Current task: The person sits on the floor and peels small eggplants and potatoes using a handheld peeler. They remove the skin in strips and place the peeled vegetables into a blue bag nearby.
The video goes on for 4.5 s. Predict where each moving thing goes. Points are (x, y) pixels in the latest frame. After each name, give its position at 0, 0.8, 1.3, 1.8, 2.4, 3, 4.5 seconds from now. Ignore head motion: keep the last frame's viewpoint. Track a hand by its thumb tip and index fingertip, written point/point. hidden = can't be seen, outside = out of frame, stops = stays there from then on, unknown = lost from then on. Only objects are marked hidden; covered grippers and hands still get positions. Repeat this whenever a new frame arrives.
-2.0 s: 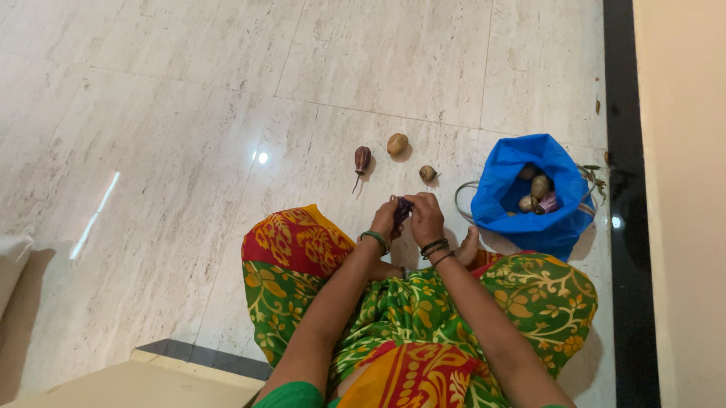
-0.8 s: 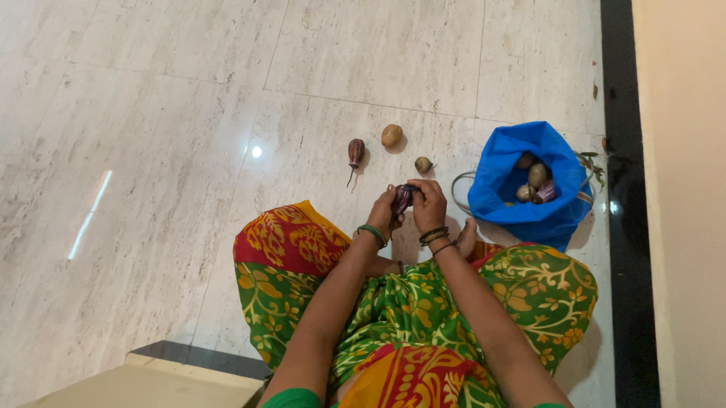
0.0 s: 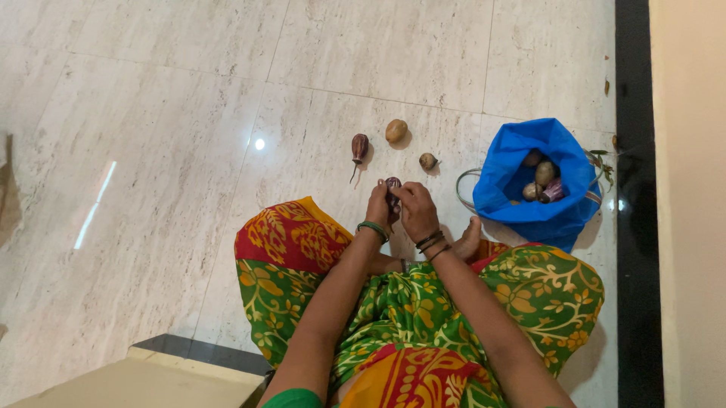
right hand: (406, 200)/(395, 188) (397, 202)/(386, 193) (400, 202)/(389, 192) (412, 190)/(405, 179) (413, 189)/(406, 177) (415, 189)/(410, 179) (400, 206)/(390, 197)

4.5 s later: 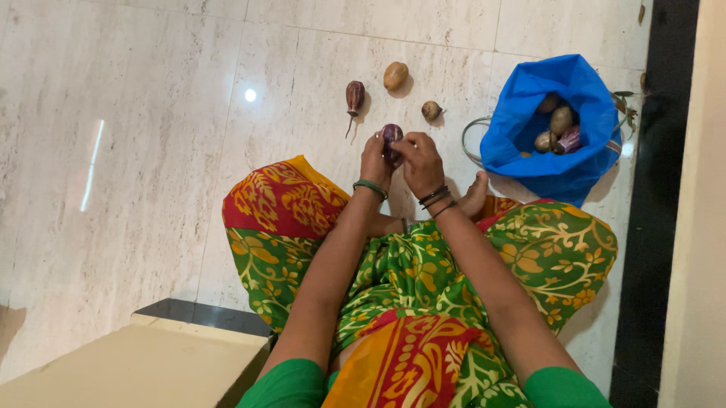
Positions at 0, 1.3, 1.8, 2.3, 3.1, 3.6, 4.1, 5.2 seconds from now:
purple striped eggplant: (391, 139) (396, 143) (405, 147) (406, 144) (412, 148) (396, 142) stops
small dark handheld peeler: hidden (406, 139) (417, 139) (420, 137) (425, 135) hidden hidden hidden
left hand: (378, 134)/(389, 130) (384, 133)/(393, 130) (395, 136)/(403, 138) (395, 137)/(403, 137) (401, 138)/(410, 141) (382, 133)/(391, 139) (382, 136)/(386, 134) (378, 134)/(388, 132)
right hand: (407, 154)/(396, 145) (414, 146)/(407, 132) (423, 142)/(419, 131) (425, 140)/(421, 127) (431, 137)/(425, 124) (411, 148)/(400, 139) (407, 155)/(396, 141) (399, 158)/(390, 148)

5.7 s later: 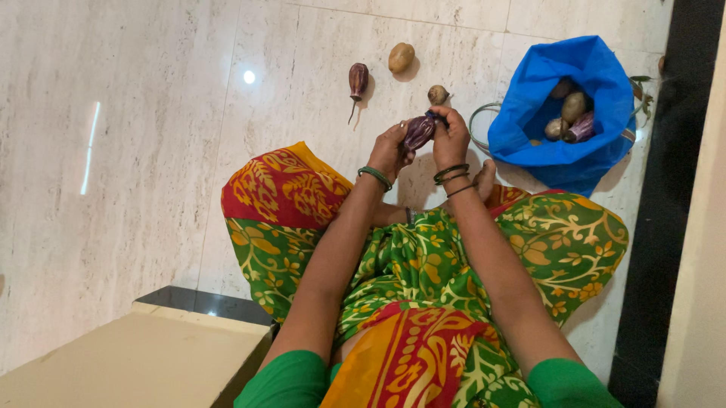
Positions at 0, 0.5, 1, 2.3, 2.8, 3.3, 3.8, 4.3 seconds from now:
purple striped eggplant: (417, 133) (396, 124) (405, 126) (402, 126) (394, 124) (401, 125) stops
small dark handheld peeler: (432, 117) (426, 119) (418, 121) (414, 127) (414, 127) (414, 127) (426, 121) (428, 124)
left hand: (403, 125)/(417, 123) (381, 114)/(393, 115) (394, 117)/(402, 116) (389, 115)/(402, 123) (377, 115)/(391, 121) (385, 116)/(397, 121) (396, 118)/(401, 115) (395, 118)/(404, 116)
right hand: (437, 119)/(432, 107) (410, 138)/(401, 130) (425, 125)/(419, 114) (422, 130)/(415, 119) (406, 144)/(395, 138) (422, 131)/(414, 121) (429, 123)/(426, 113) (428, 124)/(428, 112)

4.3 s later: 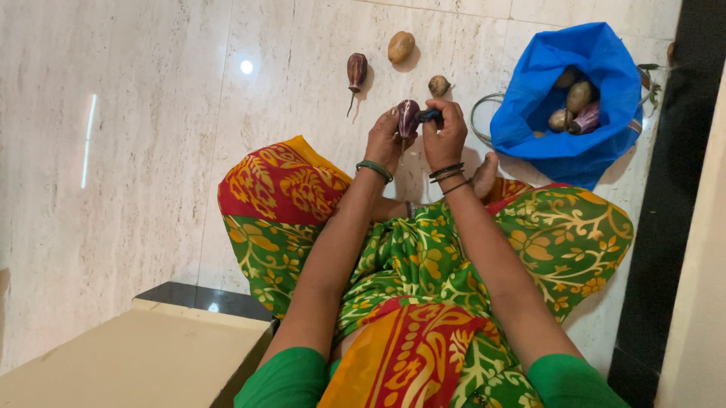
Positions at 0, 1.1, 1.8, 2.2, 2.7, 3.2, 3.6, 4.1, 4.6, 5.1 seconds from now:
small dark handheld peeler: (429, 116) (413, 119) (430, 110) (412, 122) (409, 124) (427, 113) (431, 111) (418, 118) stops
left hand: (396, 110)/(405, 108) (391, 112)/(399, 102) (403, 115)/(412, 109) (389, 108)/(394, 101) (388, 109)/(389, 108) (401, 114)/(406, 106) (403, 116)/(409, 106) (400, 113)/(399, 104) (396, 111)/(397, 102) (405, 114)/(408, 106)
right hand: (429, 116)/(429, 104) (423, 119)/(412, 110) (437, 112)/(429, 102) (421, 122)/(411, 114) (419, 123)/(410, 116) (435, 115)/(426, 105) (438, 115)/(430, 102) (427, 120)/(418, 109) (424, 122)/(415, 112) (433, 116)/(421, 105)

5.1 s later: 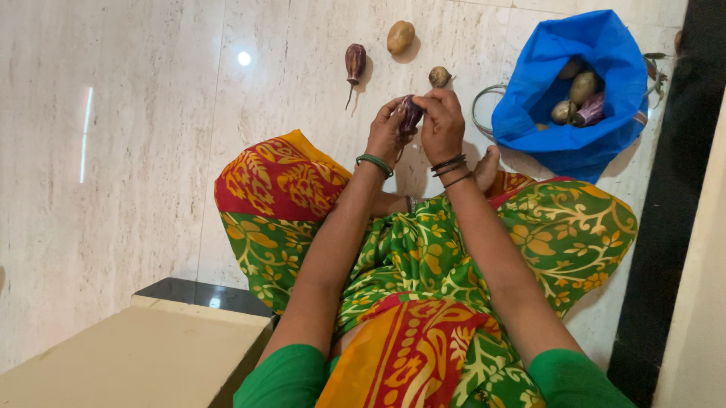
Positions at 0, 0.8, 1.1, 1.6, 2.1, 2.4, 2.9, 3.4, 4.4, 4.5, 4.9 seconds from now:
small dark handheld peeler: (414, 113) (418, 110) (420, 110) (423, 111) (422, 113) (413, 118) (416, 117) (413, 116) (430, 108) (423, 112) (423, 112)
left hand: (402, 109)/(405, 100) (390, 100)/(404, 103) (394, 106)/(399, 101) (393, 107)/(397, 99) (395, 109)/(396, 104) (388, 105)/(389, 101) (388, 105)/(392, 101) (386, 106)/(388, 103) (396, 112)/(409, 110) (392, 108)/(406, 107) (391, 109)/(403, 104)

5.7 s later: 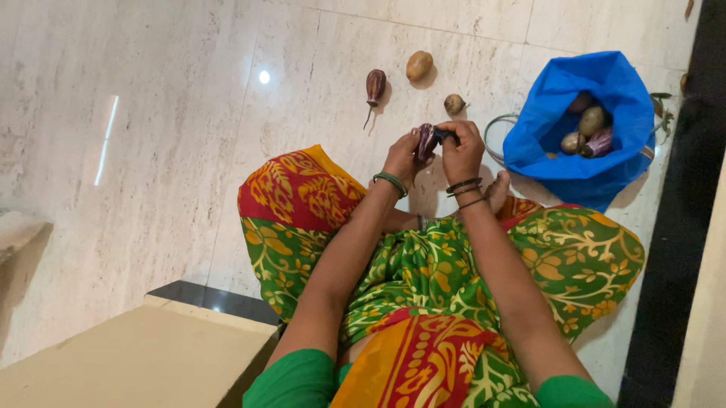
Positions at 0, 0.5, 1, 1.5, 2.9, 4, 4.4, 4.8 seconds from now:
purple striped eggplant: (425, 142) (439, 140) (429, 130) (436, 142) (433, 127) (435, 132) (427, 130) (428, 133)
small dark handheld peeler: (444, 135) (451, 128) hidden hidden (455, 120) hidden hidden hidden
left hand: (414, 132)/(425, 135) (430, 119)/(445, 137) (414, 114)/(433, 123) (429, 129)/(439, 126) (421, 116)/(436, 112) (426, 119)/(437, 114) (419, 116)/(428, 110) (423, 116)/(427, 114)
right hand: (448, 134)/(442, 125) (463, 127)/(449, 119) (449, 133)/(438, 126) (459, 130)/(447, 118) (454, 128)/(450, 116) (455, 130)/(447, 112) (447, 135)/(434, 121) (448, 133)/(436, 119)

